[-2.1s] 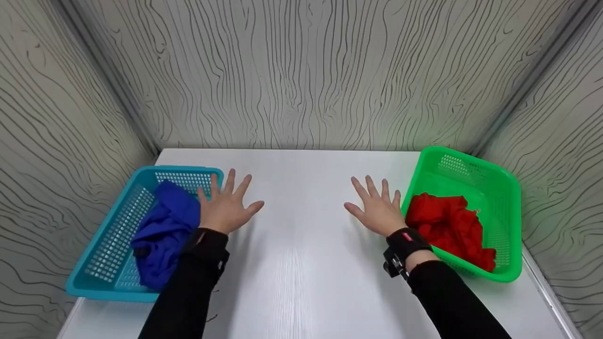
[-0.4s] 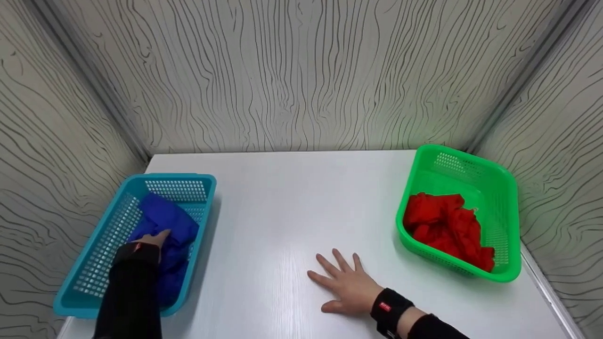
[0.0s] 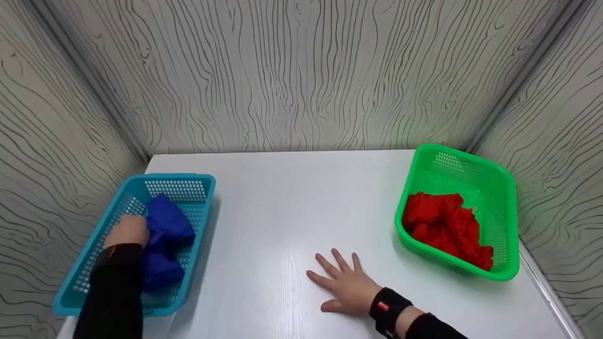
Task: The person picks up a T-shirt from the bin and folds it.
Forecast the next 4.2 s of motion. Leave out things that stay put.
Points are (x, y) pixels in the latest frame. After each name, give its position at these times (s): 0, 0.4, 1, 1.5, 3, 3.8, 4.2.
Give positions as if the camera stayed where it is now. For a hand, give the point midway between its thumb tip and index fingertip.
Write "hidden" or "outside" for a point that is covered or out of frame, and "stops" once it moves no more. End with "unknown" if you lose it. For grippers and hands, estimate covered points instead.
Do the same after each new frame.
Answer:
blue T-shirt: (164, 240) (155, 139) (270, 183) (264, 221) (299, 198) (296, 219) hidden
left hand: (152, 237) (126, 141) (260, 169) (286, 223) (259, 199) (246, 184) unknown

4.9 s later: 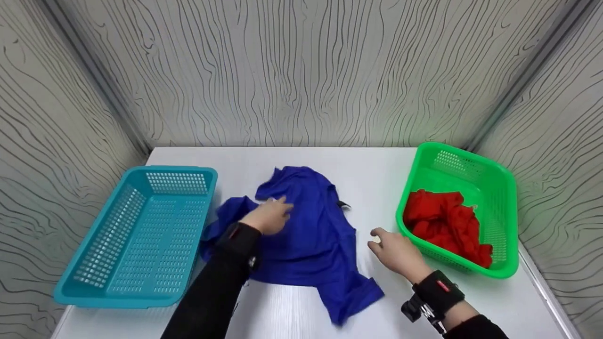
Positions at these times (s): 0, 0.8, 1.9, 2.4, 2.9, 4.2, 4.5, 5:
blue T-shirt: hidden (310, 234) (312, 252) (307, 236) (312, 218) (303, 226) stops

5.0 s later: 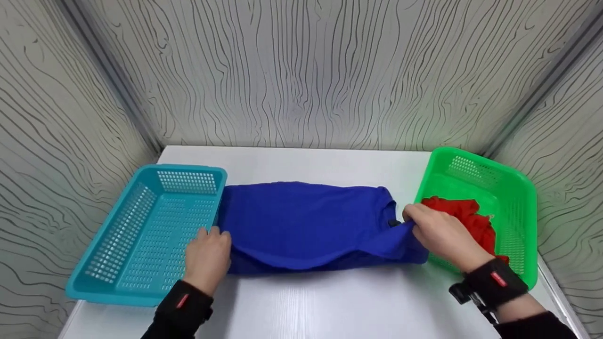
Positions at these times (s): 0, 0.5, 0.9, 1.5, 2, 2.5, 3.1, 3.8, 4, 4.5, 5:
blue T-shirt: (313, 228) (316, 225) (315, 226) (310, 227) (310, 244) (311, 246) (312, 265) (310, 279) stops
left hand: (231, 256) (231, 230) (236, 230) (264, 254) (263, 259) (262, 242) (245, 233) (248, 256) (247, 261) (242, 251) (241, 247)
right hand: (419, 231) (410, 200) (397, 194) (375, 238) (370, 234) (369, 223) (374, 237) (378, 282) (376, 276) (377, 271) (378, 268)

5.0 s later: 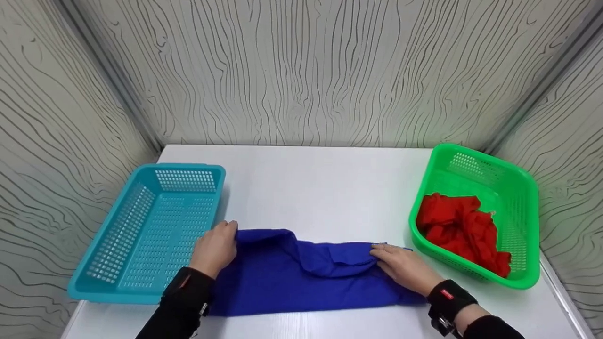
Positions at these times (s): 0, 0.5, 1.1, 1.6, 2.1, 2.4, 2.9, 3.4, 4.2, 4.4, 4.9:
blue T-shirt: (309, 274) (308, 273) (314, 263) (313, 248) (315, 263) (315, 270) (311, 263) (305, 243) (328, 238) (327, 238) (334, 230)
left hand: (241, 246) (243, 242) (238, 219) (233, 210) (229, 240) (228, 256) (264, 280) (273, 281) (320, 285) (314, 294) (316, 298)
right hand: (380, 266) (373, 268) (390, 200) (391, 180) (414, 246) (423, 295) (378, 275) (354, 236) (351, 218) unknown

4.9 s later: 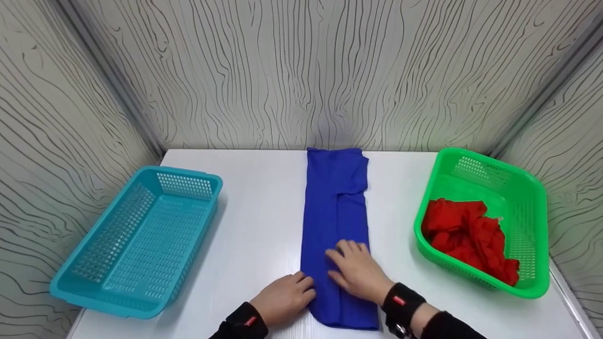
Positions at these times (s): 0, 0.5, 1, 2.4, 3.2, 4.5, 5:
blue T-shirt: (336, 235) (337, 224) (334, 227) (333, 232) (333, 235) (329, 266) (328, 268)
left hand: (318, 306) (331, 290) (326, 287) (303, 244) (307, 295) (298, 242) (301, 258)
right hand: (335, 269) (368, 286) (386, 293) (367, 236) (377, 294) (368, 241) (368, 265)

